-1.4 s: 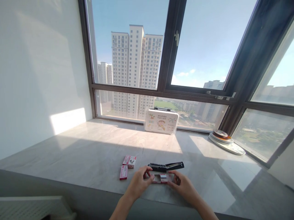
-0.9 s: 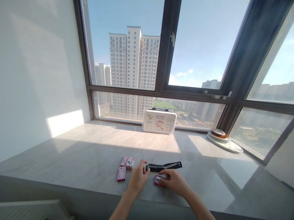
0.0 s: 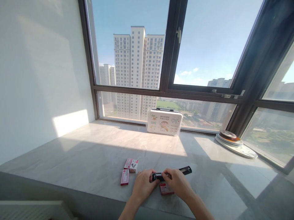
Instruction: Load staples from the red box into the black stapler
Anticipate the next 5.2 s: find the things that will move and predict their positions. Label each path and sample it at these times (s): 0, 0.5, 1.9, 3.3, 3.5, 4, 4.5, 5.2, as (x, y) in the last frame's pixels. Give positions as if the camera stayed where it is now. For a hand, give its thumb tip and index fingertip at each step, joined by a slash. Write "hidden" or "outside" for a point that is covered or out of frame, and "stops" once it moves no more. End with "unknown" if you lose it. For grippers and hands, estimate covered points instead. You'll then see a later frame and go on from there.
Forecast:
black stapler: (170, 174) (173, 177) (185, 190) (166, 179) (166, 179) stops
red staple box: (166, 189) (166, 189) (159, 188) (166, 194) stops
red staple box: (125, 177) (125, 177) (125, 177) (145, 192) (143, 193) (161, 183) (164, 189) (164, 189)
red staple box: (128, 163) (128, 163) (128, 163) (128, 163) (128, 163) (128, 163) (128, 165) (157, 180)
left hand: (158, 181)/(156, 177) (159, 181)/(157, 177) (158, 199)/(162, 181) (149, 198)/(146, 182) (141, 212)/(147, 178) (160, 193)/(160, 175) (133, 159)/(136, 154) (157, 190)/(157, 171)
right hand: (163, 173)/(163, 178) (188, 174)/(186, 176) (185, 184)/(180, 186) (166, 179)/(166, 177) (166, 179)/(166, 177) stops

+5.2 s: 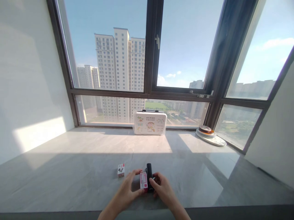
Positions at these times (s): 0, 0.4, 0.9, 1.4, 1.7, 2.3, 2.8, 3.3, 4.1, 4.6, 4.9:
black stapler: (150, 177) (150, 177) (150, 178) (150, 177) (150, 176) (153, 173) (191, 169) (196, 169) stops
red staple box: (143, 180) (144, 180) (145, 181) (145, 181) (144, 182) (149, 177) (187, 172) (193, 172) stops
small white printed box: (121, 170) (121, 170) (129, 170) (136, 170) (143, 169) (147, 166) (182, 163) (186, 163) stops
left hand: (142, 190)/(142, 172) (146, 194)/(147, 171) (133, 175)/(131, 164) (134, 165)/(132, 173) (141, 166)/(140, 174) (145, 164)/(143, 171) (181, 159)/(178, 165) (173, 157)/(172, 162) (150, 176)/(149, 166) stops
right hand: (150, 178)/(151, 179) (150, 179)/(151, 181) (155, 182)/(156, 175) (146, 195)/(151, 176) (145, 195)/(146, 182) (152, 189)/(152, 181) (190, 181)/(189, 177) (212, 182)/(209, 175) (162, 174)/(163, 177) (158, 175)/(159, 165) (158, 175)/(159, 165)

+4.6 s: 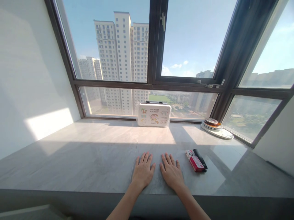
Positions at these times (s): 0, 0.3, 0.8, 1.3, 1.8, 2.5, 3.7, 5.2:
left hand: (155, 165)/(153, 155) (155, 165)/(153, 155) (155, 166)/(153, 155) (156, 166)/(153, 156) (157, 167)/(154, 156) (156, 168)/(153, 158) (156, 171)/(154, 160) (155, 185)/(155, 171)
right hand: (162, 164)/(162, 155) (161, 165)/(163, 155) (161, 165)/(163, 156) (161, 167)/(163, 157) (160, 168)/(163, 157) (159, 170)/(162, 159) (160, 173)/(161, 162) (162, 187)/(162, 172)

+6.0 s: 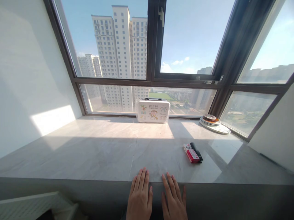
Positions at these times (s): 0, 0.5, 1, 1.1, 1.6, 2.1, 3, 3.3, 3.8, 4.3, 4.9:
black stapler: (197, 152) (197, 152) (191, 152) (186, 153) (153, 152) (158, 154) (159, 161) (159, 162) (153, 153) (154, 153) (158, 152)
red staple box: hidden hidden hidden hidden hidden hidden (142, 157) (146, 160) (153, 165) (153, 164) (150, 164)
red staple box: (193, 155) (193, 155) (187, 154) (181, 154) (146, 154) (141, 153) (124, 159) stops
small white printed box: (187, 147) (187, 147) (184, 146) (178, 146) (146, 146) (144, 147) (143, 143) stops
left hand: (150, 189)/(151, 172) (145, 162)/(144, 165) (148, 158)/(146, 164) (150, 158)/(147, 164) (150, 153)/(145, 149) (143, 154)/(139, 149) (129, 160)/(129, 153) (147, 155)/(148, 149) (155, 169)/(154, 156) (149, 171)/(150, 156) (148, 169)/(147, 162)
right hand: (164, 193)/(163, 177) (205, 158)/(206, 153) (191, 147)/(190, 149) (185, 149)/(184, 153) (152, 149)/(153, 151) (158, 150)/(158, 152) (159, 155)/(161, 153) (160, 157)/(161, 156) (156, 152)/(151, 148) (161, 141)/(158, 141) (155, 160)/(156, 166)

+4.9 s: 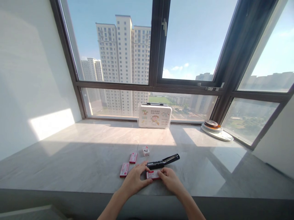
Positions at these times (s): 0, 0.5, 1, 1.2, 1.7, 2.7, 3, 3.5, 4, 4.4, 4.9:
black stapler: (162, 163) (162, 163) (162, 163) (162, 163) (162, 162) (154, 163) (153, 163) (153, 163) (162, 169) (152, 165) (130, 164)
red staple box: (153, 175) (151, 174) (148, 174) (151, 174) (156, 174) (158, 175) (135, 175) (134, 169) hidden hidden hidden
red staple box: (133, 158) (133, 158) (133, 158) (133, 158) (133, 158) (133, 158) (133, 158) (134, 157) (139, 153) hidden hidden
small white printed box: (146, 151) (146, 151) (146, 151) (146, 151) (146, 151) (146, 151) (146, 151) (146, 151) (146, 151) (144, 154) (127, 155)
left hand: (151, 181)/(151, 173) (150, 181)/(149, 171) (149, 180)/(149, 172) (148, 176)/(146, 171) (151, 169)/(152, 175) (159, 180)/(159, 175) (138, 172)/(136, 173) (139, 168)/(136, 155) (146, 159)/(145, 148) (145, 159)/(146, 154) (125, 160)/(128, 156)
right hand: (158, 171)/(159, 177) (152, 161)/(151, 165) (151, 173)/(150, 174) (156, 171)/(156, 172) (164, 166)/(170, 177) (150, 163)/(152, 159) (150, 163)/(153, 159) (150, 163)/(153, 159) (157, 161)/(161, 167) (153, 160)/(150, 162) (130, 161)/(128, 164)

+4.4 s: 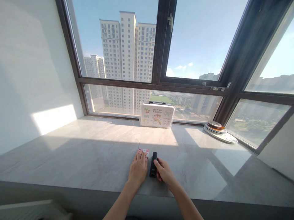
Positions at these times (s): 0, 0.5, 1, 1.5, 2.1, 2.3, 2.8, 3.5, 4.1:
black stapler: (153, 164) (131, 163) stops
small white printed box: (146, 153) (128, 153) stops
left hand: (146, 158)/(147, 153) (126, 158)/(129, 154) (125, 158)/(128, 152) (154, 166)/(152, 157) (152, 164)/(152, 156) (153, 164)/(152, 156) (155, 167)/(153, 156) (154, 168)/(154, 158) (154, 170)/(153, 159)
right hand: (154, 159)/(151, 161) (131, 159)/(129, 163) (140, 157)/(137, 158) (164, 165)/(162, 156) (164, 167)/(160, 160) (163, 167)/(160, 159) (159, 168)/(159, 158) unknown

